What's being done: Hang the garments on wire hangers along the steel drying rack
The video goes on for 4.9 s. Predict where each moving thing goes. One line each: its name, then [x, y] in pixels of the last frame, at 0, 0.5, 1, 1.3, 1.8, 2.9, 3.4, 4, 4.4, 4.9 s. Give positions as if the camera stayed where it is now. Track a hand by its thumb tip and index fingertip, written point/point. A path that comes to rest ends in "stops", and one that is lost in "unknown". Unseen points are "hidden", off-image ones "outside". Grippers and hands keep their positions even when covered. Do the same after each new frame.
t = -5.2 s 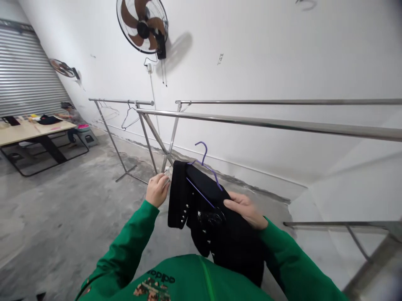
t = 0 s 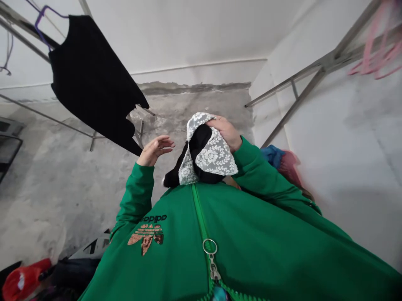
black top with white lace collar: [204, 152] [207, 142] [200, 143] [208, 152] [209, 135] [192, 155] [191, 154] [207, 138] stops
pink wire hanger: hidden hidden hidden hidden hidden hidden outside [277, 104] [217, 98] [224, 77]
left hand: [161, 143]/[169, 137] [181, 149]/[178, 138] [156, 128]/[160, 119] [199, 136]/[212, 122] [176, 154]/[166, 134] [185, 137]/[179, 140] [178, 142]/[175, 142] [190, 119]/[188, 127] [180, 125]/[183, 120] [170, 143]/[172, 138]
right hand: [201, 120]/[197, 121] [208, 113]/[195, 119] [229, 126]/[226, 124] [211, 141]/[203, 106] [238, 100]/[237, 80] outside outside [270, 109]/[267, 112] [220, 119]/[227, 117] [224, 103]/[230, 105]

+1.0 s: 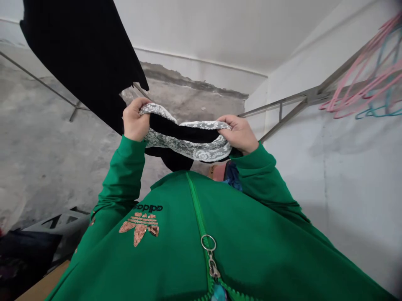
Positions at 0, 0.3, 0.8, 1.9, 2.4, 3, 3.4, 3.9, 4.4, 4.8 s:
black top with white lace collar: [185, 138] [190, 148] [195, 132] [174, 147] [175, 146] [191, 134] [189, 133] [191, 135] [200, 133] [199, 131]
pink wire hanger: hidden hidden hidden hidden outside [260, 118] [211, 97] [222, 78] [242, 76] [242, 78]
left hand: [145, 111]/[151, 104] [185, 130]/[200, 120] [161, 143]/[155, 121] [171, 127]/[166, 130] [164, 131]/[161, 131] [179, 111]/[176, 119] [169, 115]/[173, 111] [156, 131]/[159, 126] [170, 130]/[165, 125] [167, 119]/[163, 123]
right hand: [215, 128]/[213, 125] [195, 137]/[196, 102] [227, 104]/[231, 84] [374, 40]/outside outside [252, 121]/[251, 124] [209, 119]/[215, 119] [216, 105]/[221, 107] [230, 105]/[241, 106] [225, 107]/[239, 106]

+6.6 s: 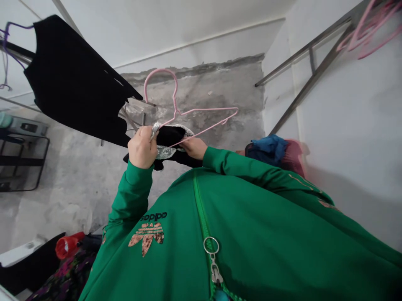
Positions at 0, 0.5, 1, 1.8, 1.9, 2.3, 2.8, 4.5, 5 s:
black top with white lace collar: [171, 144] [170, 154] [175, 148] [178, 145] [177, 145] [180, 151] [195, 142] [185, 138] [165, 138]
pink wire hanger: [182, 121] [175, 129] [158, 136] [153, 138] [152, 138] [158, 145] [178, 129] [175, 120] [130, 87]
left hand: [155, 132]/[155, 133] [146, 143]/[147, 144] [143, 146]/[143, 140] [145, 140]/[146, 142] [144, 141]/[145, 142] [158, 146]/[158, 144] [133, 147]/[134, 140] [138, 129]/[142, 129] [126, 137]/[118, 128]
right hand: [180, 145]/[179, 145] [191, 141]/[192, 139] [208, 125]/[218, 99] [213, 131]/[209, 117] [212, 131]/[209, 115] [201, 137]/[196, 136] [220, 122]/[215, 122] unknown

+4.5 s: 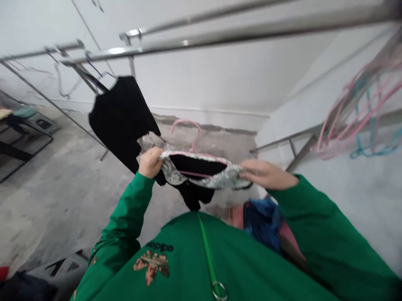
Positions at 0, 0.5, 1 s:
black top with white lace collar: [198, 174] [185, 169] [152, 147]
pink wire hanger: [193, 157] [174, 126] [120, 75]
left hand: [162, 155]/[164, 156] [148, 158]/[145, 149] [143, 196]/[146, 193]

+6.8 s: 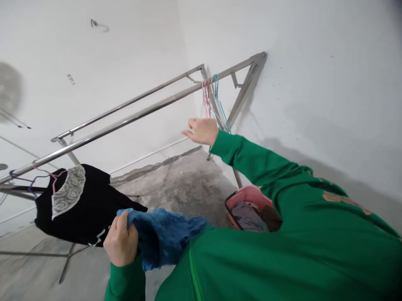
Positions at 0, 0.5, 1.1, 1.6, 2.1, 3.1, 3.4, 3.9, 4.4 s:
blue ruffled top: [166, 236] [169, 231] [165, 225] [173, 215] [170, 217] [152, 235] [168, 221] [176, 220] [167, 220]
pink wire hanger: hidden [211, 113] [199, 173] [158, 171] [157, 166] [180, 215] [169, 210] [176, 200] [171, 185]
left hand: [126, 216]/[129, 210] [134, 215]/[138, 209] [145, 208]/[150, 201] [146, 213]/[150, 203] [139, 226]/[141, 217] [137, 215]/[137, 220] [153, 215]/[156, 212] [157, 208]/[157, 206] [151, 202]/[149, 201]
right hand: [182, 132]/[189, 128] [212, 118]/[211, 117] [198, 178]/[198, 178] [170, 189]/[177, 189] [166, 185]/[172, 183] [183, 209]/[183, 214] [169, 207]/[168, 212] [173, 194]/[173, 197] [180, 221]/[182, 218]

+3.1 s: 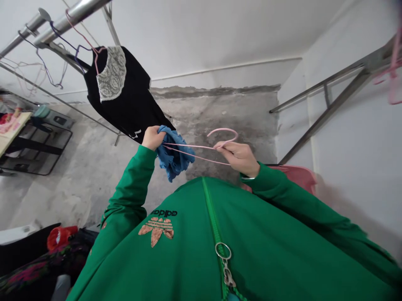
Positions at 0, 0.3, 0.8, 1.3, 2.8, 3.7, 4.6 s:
blue ruffled top: [174, 153] [192, 150] [201, 153] [192, 149] [190, 150] [189, 149] [198, 152]
pink wire hanger: [210, 152] [199, 142] [211, 136] [217, 115] [184, 127] [175, 124] [186, 131]
left hand: [165, 131]/[165, 135] [181, 138]/[185, 137] [187, 134]/[187, 132] [184, 125]/[182, 123] [159, 136]/[161, 131] [153, 133]/[154, 129] [154, 144]/[154, 133]
right hand: [218, 149]/[214, 153] [202, 139]/[197, 143] [213, 128]/[210, 131] [202, 154]/[205, 153] [237, 134]/[233, 131] [237, 144]/[232, 142] [228, 125]/[227, 128]

